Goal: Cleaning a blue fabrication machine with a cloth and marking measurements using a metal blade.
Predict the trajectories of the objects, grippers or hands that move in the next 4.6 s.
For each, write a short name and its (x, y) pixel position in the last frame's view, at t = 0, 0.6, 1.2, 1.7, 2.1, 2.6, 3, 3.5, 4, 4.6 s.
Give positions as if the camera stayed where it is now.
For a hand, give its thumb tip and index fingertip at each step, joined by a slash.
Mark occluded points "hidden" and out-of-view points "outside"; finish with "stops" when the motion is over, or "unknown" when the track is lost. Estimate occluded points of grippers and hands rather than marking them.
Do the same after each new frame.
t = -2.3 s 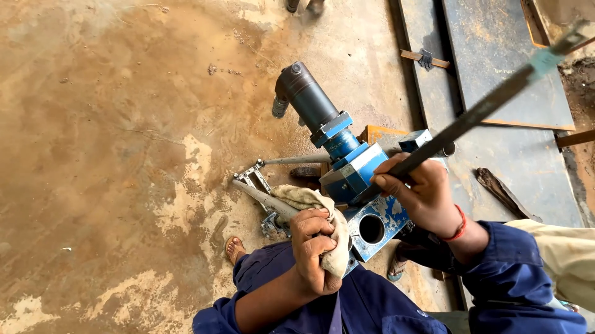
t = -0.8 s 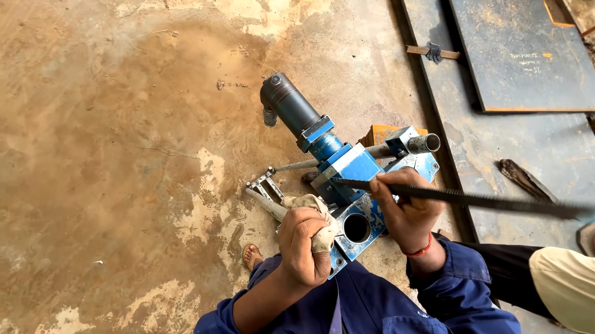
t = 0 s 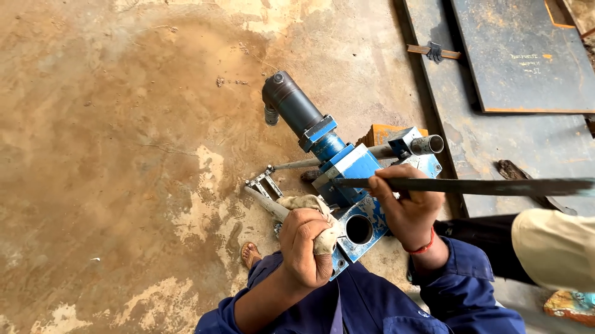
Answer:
long dark metal saw blade: (462, 186) (470, 190) (471, 194) (470, 197) (468, 196) (476, 166) (468, 115) (433, 98) (420, 96) (359, 100)
right hand: (376, 175)/(381, 170) (390, 177)/(394, 175) (392, 182)/(395, 180) (391, 181)/(395, 179) (388, 179)/(392, 177) (400, 174)/(401, 170) (388, 169)/(386, 164) (377, 162)/(377, 158) (372, 159)/(373, 155) (348, 157)/(352, 155)

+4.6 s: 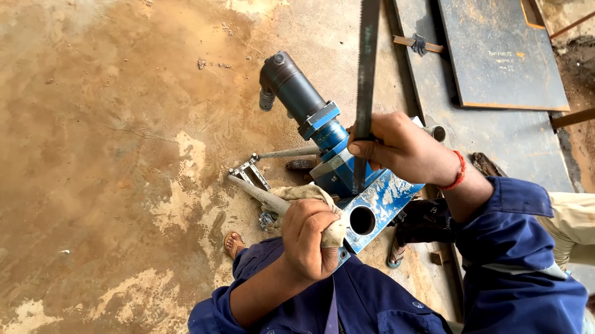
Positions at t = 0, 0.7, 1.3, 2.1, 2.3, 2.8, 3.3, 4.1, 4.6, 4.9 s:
off-white cloth rag: (325, 204) (298, 204) (300, 199) (302, 199) (299, 199) (294, 198) (296, 195) (295, 197) (296, 199) (294, 181)
long dark metal saw blade: (365, 88) (366, 92) (378, 90) (388, 90) (380, 88) (393, 94) (419, 106) (444, 118) (455, 145) (469, 194)
left hand: (341, 239)/(336, 215) (267, 208)/(280, 202) (283, 210)/(295, 206) (284, 211)/(297, 208) (282, 211)/(294, 208) (277, 210)/(290, 204) (281, 208)/(293, 206) (276, 208)/(288, 205) (275, 206)/(287, 201) (273, 184)/(285, 173)
right hand: (351, 147)/(354, 146) (338, 163)/(343, 155) (344, 146)/(351, 141) (347, 144)/(355, 140) (344, 145)/(353, 142) (337, 149)/(342, 142) (341, 151)/(346, 145) (349, 157)/(355, 157) (356, 157)/(362, 155) (409, 165)/(413, 162)

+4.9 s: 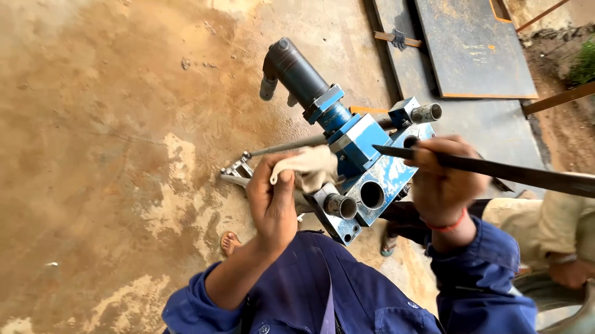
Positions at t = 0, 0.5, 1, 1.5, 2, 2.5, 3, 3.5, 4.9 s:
off-white cloth rag: (311, 167) (343, 159) (282, 168) (240, 171) (214, 170) (241, 176) (305, 174) (318, 167) (320, 168)
long dark metal saw blade: (485, 168) (518, 248) (488, 229) (467, 204) (446, 195) (448, 196) (465, 207) (477, 213) (475, 213)
left hand: (290, 172)/(300, 160) (342, 172)/(337, 166) (288, 169)/(285, 166) (240, 175)/(244, 174) (222, 180)/(219, 172) (242, 182)/(242, 180) (309, 169)/(301, 175) (322, 172)/(323, 173) (331, 169)/(330, 172)
right hand: (423, 145)/(427, 141) (474, 228)/(469, 218) (439, 216)/(431, 207) (431, 201)/(421, 195) (418, 196)/(408, 192) (416, 197)/(409, 192) (434, 202)/(427, 197) (458, 205)/(446, 202) (452, 207)/(444, 202)

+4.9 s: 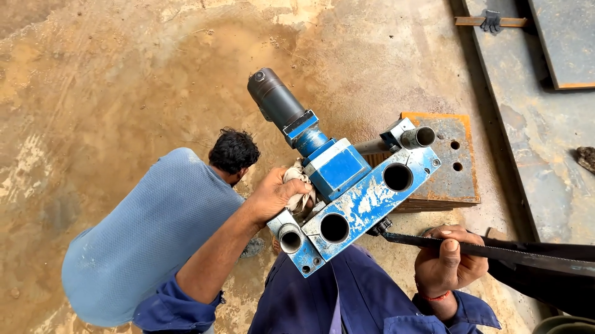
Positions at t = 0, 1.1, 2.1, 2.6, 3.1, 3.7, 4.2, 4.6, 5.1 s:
off-white cloth rag: (299, 186) (288, 181) (304, 189) (285, 182) (305, 186) (306, 180) (298, 184) (284, 197) (312, 213)
long dark metal saw blade: (489, 252) (488, 253) (490, 257) (489, 256) (487, 256) (488, 259) (500, 249) (527, 265) (480, 264)
left hand: (308, 188)/(313, 190) (282, 191)/(275, 186) (308, 194)/(312, 194) (288, 183)/(295, 183) (314, 190)/(310, 182) (314, 190)/(312, 176) (305, 192)/(297, 186) (295, 200)/(298, 182) (315, 226)/(320, 218)
right hand: (454, 240)/(450, 232) (456, 242)/(452, 234) (457, 245)/(452, 236) (457, 245)/(452, 236) (454, 245)/(448, 237) (457, 248)/(452, 239) (429, 239)/(423, 230) (452, 249)/(441, 236) (395, 248)/(385, 236)

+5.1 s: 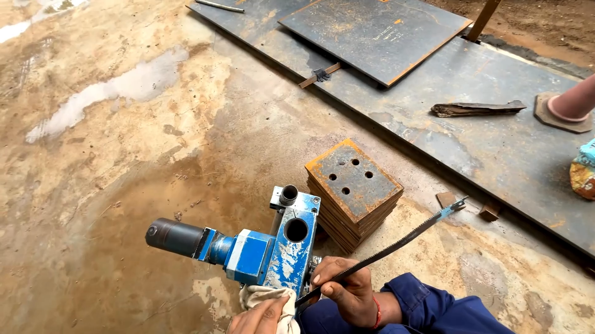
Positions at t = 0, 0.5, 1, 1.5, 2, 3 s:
off-white cloth rag: (271, 302) (199, 298) (250, 271) (246, 261) (176, 292) (222, 250)
long dark metal saw blade: (387, 251) (398, 240) (393, 235) (388, 237) (396, 230) (372, 243)
left hand: (281, 312)/(281, 301) (206, 306)/(188, 292) (251, 298)/(256, 257) (270, 289)/(267, 274) (171, 308)/(174, 289) (216, 246)/(207, 241)
right hand: (327, 287)/(318, 282) (370, 254)/(360, 246) (367, 245)/(358, 243) (369, 244)/(360, 241) (384, 233)/(375, 234) (339, 257)/(333, 249)

